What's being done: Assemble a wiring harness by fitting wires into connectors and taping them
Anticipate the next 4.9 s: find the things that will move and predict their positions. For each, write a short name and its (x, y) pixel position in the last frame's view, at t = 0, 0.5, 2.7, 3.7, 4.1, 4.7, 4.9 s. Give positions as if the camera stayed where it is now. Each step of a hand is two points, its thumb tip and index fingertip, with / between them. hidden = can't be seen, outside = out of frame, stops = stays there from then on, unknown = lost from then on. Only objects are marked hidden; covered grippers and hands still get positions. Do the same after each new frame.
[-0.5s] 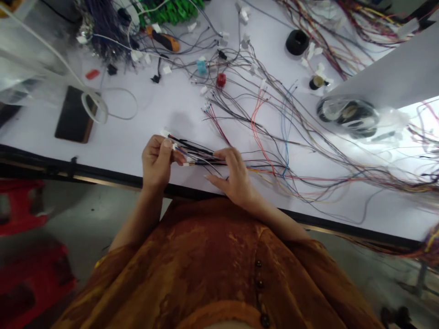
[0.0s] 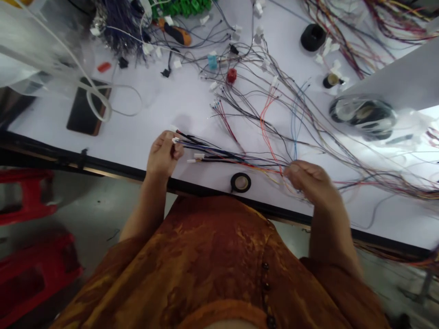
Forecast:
left hand: (174, 130)/(177, 142) (172, 141)/(166, 147) (179, 164)/(182, 141) (202, 165)/(211, 151) (200, 160)/(215, 145) (239, 96)/(246, 88) (235, 94)/(240, 81)
right hand: (283, 170)/(278, 180) (285, 177)/(282, 176) (327, 122)/(322, 119) (343, 153)/(336, 151) (325, 144)/(319, 142) (369, 135)/(359, 138) (435, 150)/(430, 156)

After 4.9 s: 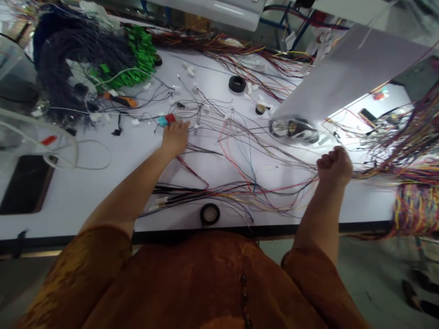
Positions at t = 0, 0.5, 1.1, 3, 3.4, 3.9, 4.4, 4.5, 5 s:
multicolored wiring harness with connectors: (213, 192) (221, 193) (213, 192) (214, 194) (233, 196) (209, 193) (213, 203) (211, 200) (195, 200)
left hand: (185, 136)/(188, 124) (275, 149)/(273, 159) (198, 79)/(202, 81) (176, 178)/(176, 173) (245, 166)/(245, 178) (133, 172)/(142, 182) (143, 214)/(138, 203) (138, 221)/(134, 213) (113, 210)/(117, 205)
right hand: (336, 148)/(337, 153) (266, 197)/(263, 201) (273, 186)/(272, 192) (271, 172)/(280, 180) (274, 179)/(285, 184) (293, 163)/(300, 165) (143, 197)/(135, 189) (138, 194)/(136, 192) (123, 208)/(135, 205)

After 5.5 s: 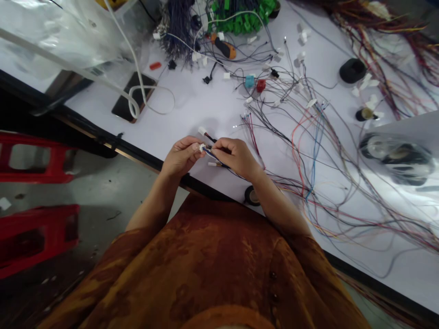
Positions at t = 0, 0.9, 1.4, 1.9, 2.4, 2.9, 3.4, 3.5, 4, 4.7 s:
black electrical tape roll: (251, 196) (251, 196) (251, 196) (251, 196) (251, 196) (225, 128) (206, 144) (211, 144) (211, 155) (236, 130)
left hand: (199, 145)/(200, 143) (203, 153)/(201, 150) (202, 149)/(197, 148) (201, 136)/(197, 138) (198, 134)/(195, 134) (201, 135)/(196, 134) (202, 129)/(196, 131) (203, 131)/(197, 132) (200, 130)/(195, 130) (210, 135)/(210, 136)
right hand: (210, 151)/(213, 156) (210, 154)/(211, 161) (208, 155)/(210, 161) (236, 155)/(234, 158) (276, 197)/(276, 195) (224, 126)/(225, 118) (207, 167)/(202, 163) (211, 160)/(210, 161) (214, 161)/(215, 146) (228, 137)/(232, 133)

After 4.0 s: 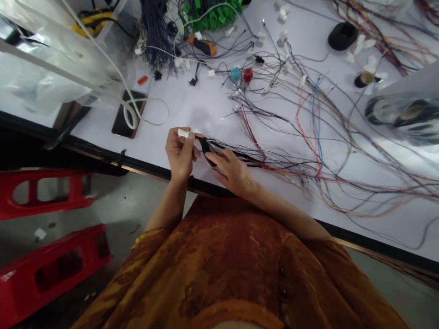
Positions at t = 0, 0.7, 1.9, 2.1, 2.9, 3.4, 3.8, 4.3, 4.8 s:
multicolored wiring harness with connectors: (264, 165) (272, 167) (279, 170) (279, 169) (268, 168) (266, 163) (262, 168) (265, 164) (262, 160)
black electrical tape roll: (209, 154) (230, 125) (236, 142) (238, 150) (234, 176) (230, 170) (244, 151) (245, 139) (245, 139)
left hand: (193, 131)/(190, 132) (203, 134)/(204, 135) (209, 146)/(210, 145) (218, 153)/(219, 154) (222, 175)/(223, 177) (216, 166)/(218, 167) (239, 139)/(236, 142) (243, 132)/(239, 136) (244, 133)/(239, 138)
right hand: (213, 158)/(211, 144) (223, 133)/(227, 128) (237, 133)/(235, 127) (239, 149)/(236, 142) (204, 153)/(207, 158) (207, 150)/(209, 153) (232, 124)/(235, 125) (229, 118)/(234, 121) (225, 115)/(229, 121)

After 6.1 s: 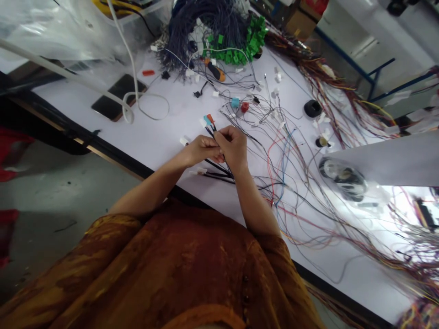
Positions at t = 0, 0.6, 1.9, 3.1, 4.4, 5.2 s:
multicolored wiring harness with connectors: (252, 185) (259, 190) (240, 187) (240, 186) (231, 177) (243, 180)
black electrical tape roll: hidden hidden (227, 165) (226, 165) (221, 163) (232, 154)
left hand: (228, 153)/(223, 156) (230, 156)/(223, 158) (229, 156)/(224, 160) (228, 156)/(224, 159) (218, 160)/(214, 163) (216, 153)/(211, 161)
right hand: (216, 133)/(219, 139) (213, 132)/(216, 136) (211, 120)/(215, 121) (212, 119)/(214, 116) (224, 155)/(224, 157) (230, 149)/(231, 148)

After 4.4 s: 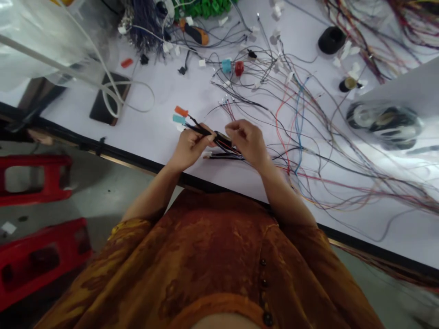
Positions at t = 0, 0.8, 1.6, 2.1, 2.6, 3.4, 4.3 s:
multicolored wiring harness with connectors: (237, 153) (252, 153) (258, 155) (278, 161) (282, 162) (285, 164) (291, 167)
black electrical tape roll: (223, 141) (233, 127) (235, 127) (238, 131) (242, 133) (248, 136) (252, 148)
left hand: (217, 136)/(216, 142) (215, 131)/(213, 141) (219, 142)/(221, 142) (229, 144)/(229, 144) (241, 126)/(235, 134) (246, 155)/(242, 155) (253, 163)/(255, 161)
right hand: (224, 131)/(225, 133) (230, 122)/(230, 121) (238, 117)/(241, 121) (235, 133)/(236, 131) unknown

